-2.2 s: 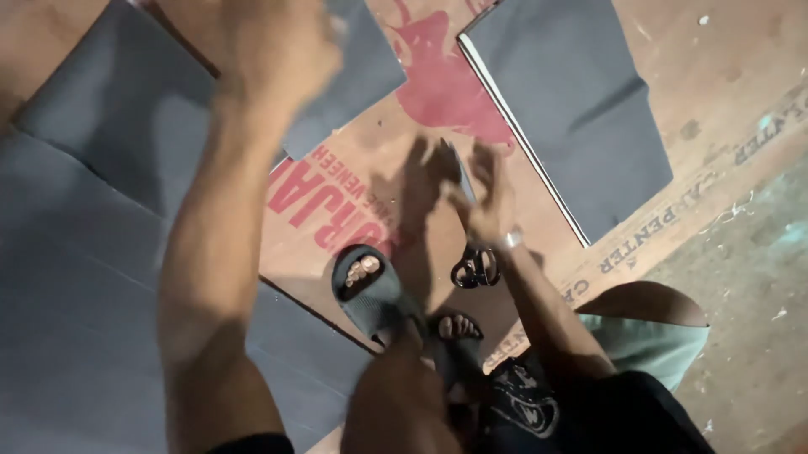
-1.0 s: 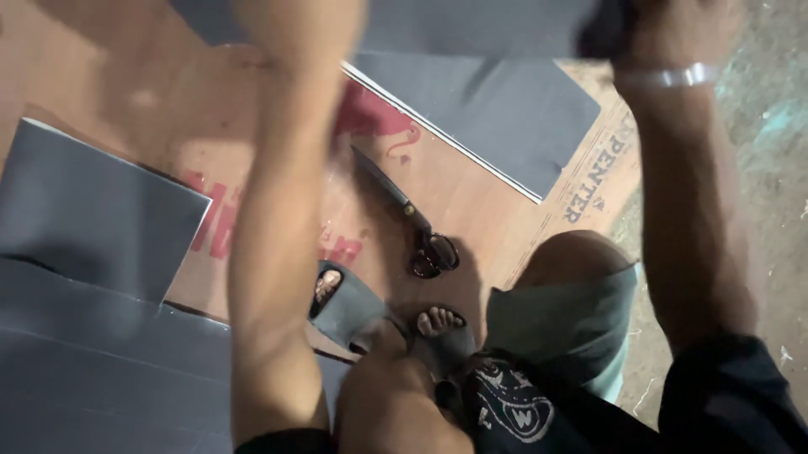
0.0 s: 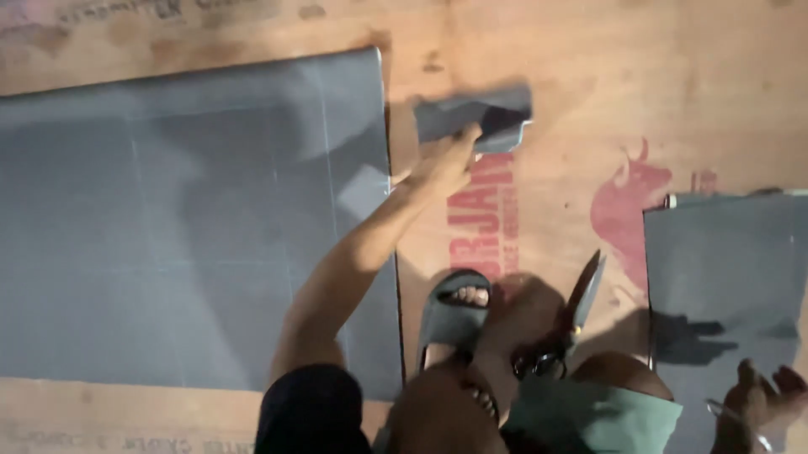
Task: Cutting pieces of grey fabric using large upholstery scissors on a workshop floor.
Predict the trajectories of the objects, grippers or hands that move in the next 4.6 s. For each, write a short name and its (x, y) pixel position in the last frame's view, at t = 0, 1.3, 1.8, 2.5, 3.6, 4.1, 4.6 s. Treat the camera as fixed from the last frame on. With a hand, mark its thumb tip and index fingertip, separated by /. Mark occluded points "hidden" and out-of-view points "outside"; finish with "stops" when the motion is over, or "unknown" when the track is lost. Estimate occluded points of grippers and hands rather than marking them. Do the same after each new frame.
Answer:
large black-handled scissors: (573, 328) (573, 328) (573, 328) (573, 328) (573, 328) (570, 323) (590, 426)
stack of grey fabric pieces: (726, 290) (726, 290) (726, 290) (712, 293) (557, 149) (526, 201) hidden
rectangular grey fabric piece: (473, 120) (699, 323) (690, 300) (706, 289) hidden hidden hidden
left hand: (457, 160)/(470, 132) (738, 215)/(747, 203) (723, 189)/(726, 178) (672, 184)/(683, 163) (509, 144)/(476, 114) (491, 215)/(471, 196) unknown
right hand: (747, 368)/(782, 374) outside (677, 430)/(671, 442) (696, 398)/(704, 403) (582, 185)/(589, 178) (551, 337)/(588, 326) (572, 433)/(583, 434)

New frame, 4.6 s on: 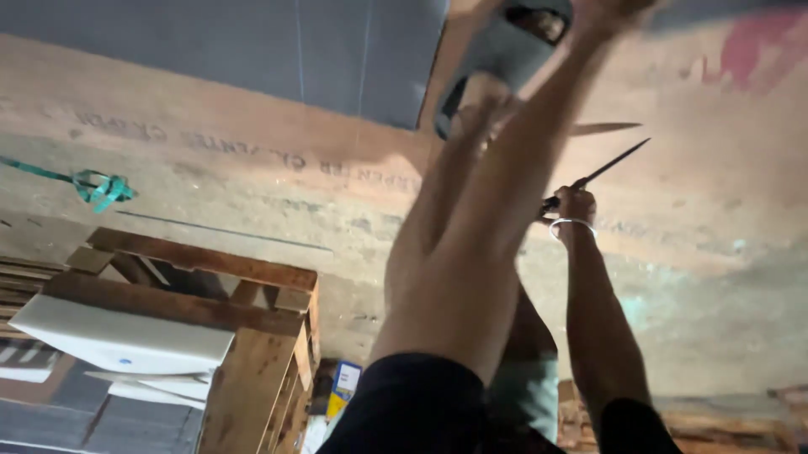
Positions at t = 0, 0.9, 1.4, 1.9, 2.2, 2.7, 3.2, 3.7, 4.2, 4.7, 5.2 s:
large black-handled scissors: (582, 184) (245, 202) (304, 209) (301, 178) (305, 151) (307, 139) (292, 127) (299, 118) (292, 101) (281, 83) (293, 60)
right hand: (560, 187)/(566, 189) (229, 282)/(237, 259) (305, 230)/(295, 237) (291, 206)/(297, 196) (294, 188)/(297, 184) (297, 175)/(304, 170) (277, 160)/(293, 150) (282, 150)/(297, 151) (278, 130)/(292, 128) (276, 102)/(289, 108) (288, 87)/(299, 97)

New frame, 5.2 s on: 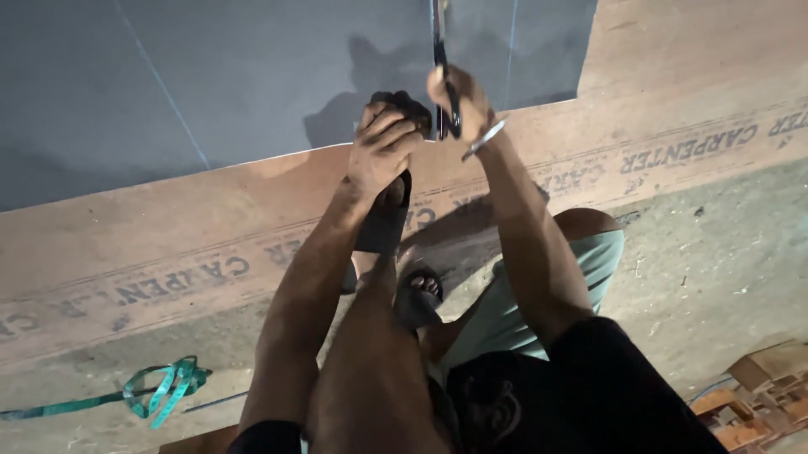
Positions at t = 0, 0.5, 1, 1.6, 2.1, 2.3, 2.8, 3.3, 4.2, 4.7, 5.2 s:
large black-handled scissors: (439, 44) (436, 24) outside outside outside outside outside outside outside outside outside
left hand: (413, 143)/(416, 139) (415, 144)/(418, 136) (416, 149)/(419, 137) (413, 142)/(418, 133) (415, 141)/(417, 133) (413, 140)/(415, 131) (409, 145)/(414, 125) outside outside outside outside
right hand: (431, 93)/(434, 110) (423, 45)/(438, 71) (411, 5)/(433, 45) outside outside outside outside outside outside outside outside

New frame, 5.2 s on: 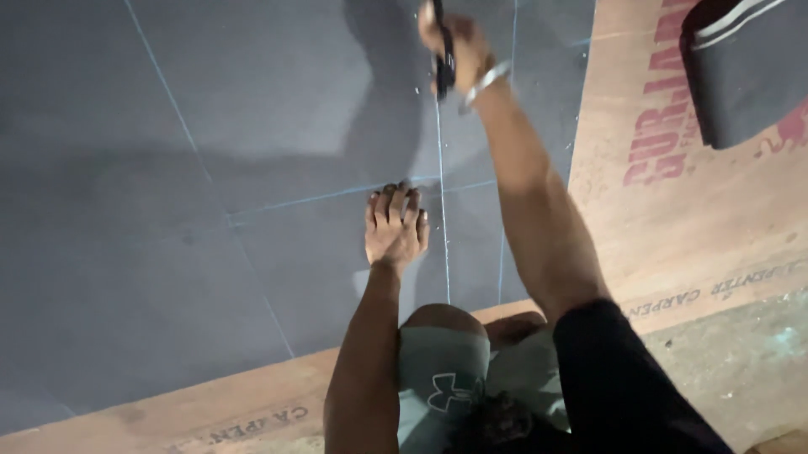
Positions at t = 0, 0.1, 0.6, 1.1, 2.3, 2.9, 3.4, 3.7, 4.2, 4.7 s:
large black-handled scissors: (442, 32) (443, 33) (521, 134) (640, 393) (742, 145) (654, 154) (663, 154) (642, 157) (624, 162) (620, 161)
left hand: (423, 215)/(415, 193) (424, 215)/(416, 192) (423, 219)/(414, 192) (428, 220)/(420, 203) (460, 332)/(423, 294) (584, 201)/(565, 204) (593, 195)/(576, 197) (590, 194)/(578, 199) (586, 196)/(580, 203) (583, 198)/(578, 199)
right hand: (423, 23)/(432, 50) (429, 5)/(432, 27) (515, 174)/(524, 172) (610, 397)/(612, 405) (794, 173)/(766, 182) (729, 171)/(712, 154) (733, 171)/(720, 162) (699, 166)/(691, 163) (685, 178)/(674, 170) (681, 178)/(671, 170)

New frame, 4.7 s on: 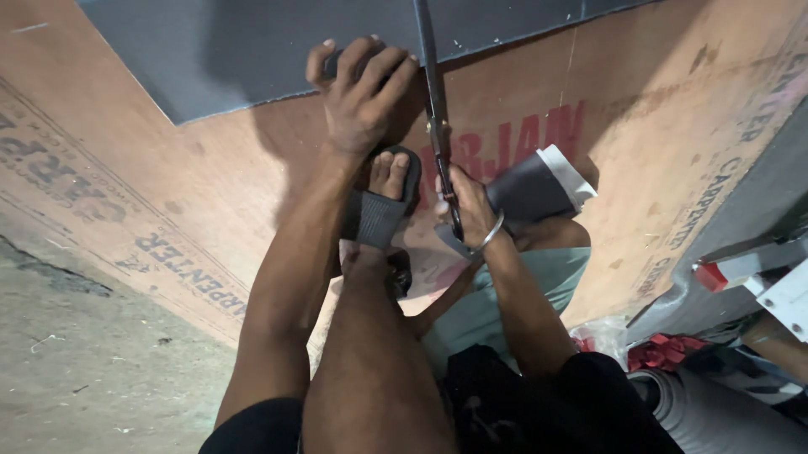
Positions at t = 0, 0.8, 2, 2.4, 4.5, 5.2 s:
large black-handled scissors: (437, 126) (429, 86) (418, 7) outside (577, 214) (304, 147)
left hand: (406, 74)/(410, 60) (408, 79)/(406, 61) (404, 83)/(403, 58) (407, 79)/(406, 59) outside outside
right hand: (435, 197)/(440, 184) (420, 155)/(433, 161) (404, 80)/(421, 93) (423, 77)/(430, 83) (539, 223)/(529, 245) (252, 188)/(252, 168)

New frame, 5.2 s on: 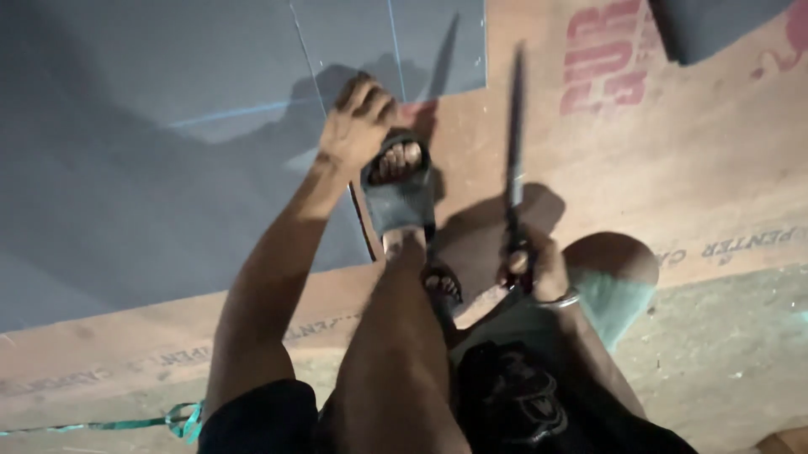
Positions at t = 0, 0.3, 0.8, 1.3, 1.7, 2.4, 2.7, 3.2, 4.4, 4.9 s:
large black-handled scissors: (514, 195) (451, 232) (447, 206) (459, 181) (460, 165) (460, 163) (456, 138) (456, 128) (439, 63) (428, 37)
grey fabric strip with chalk line: (398, 44) (405, 67) (411, 75) (442, 87) (444, 86) (443, 91) (436, 88) (431, 81) (424, 59) (420, 51)
left hand: (382, 119)/(386, 106) (392, 114)/(389, 99) (407, 109)/(401, 97) (426, 115)/(422, 104) (425, 116)/(425, 103) (424, 120)/(426, 107) (426, 125)/(427, 107) (431, 116)/(429, 111) (423, 128)/(421, 122) (422, 128)/(426, 115)
right hand: (524, 242)/(513, 234) (463, 277)/(454, 265) (454, 254)/(452, 241) (458, 237)/(467, 229) (459, 228)/(470, 216) (465, 209)/(471, 202) (455, 187)/(461, 183) (448, 180)/(453, 173) (432, 107)/(438, 113) (425, 57)/(434, 76)

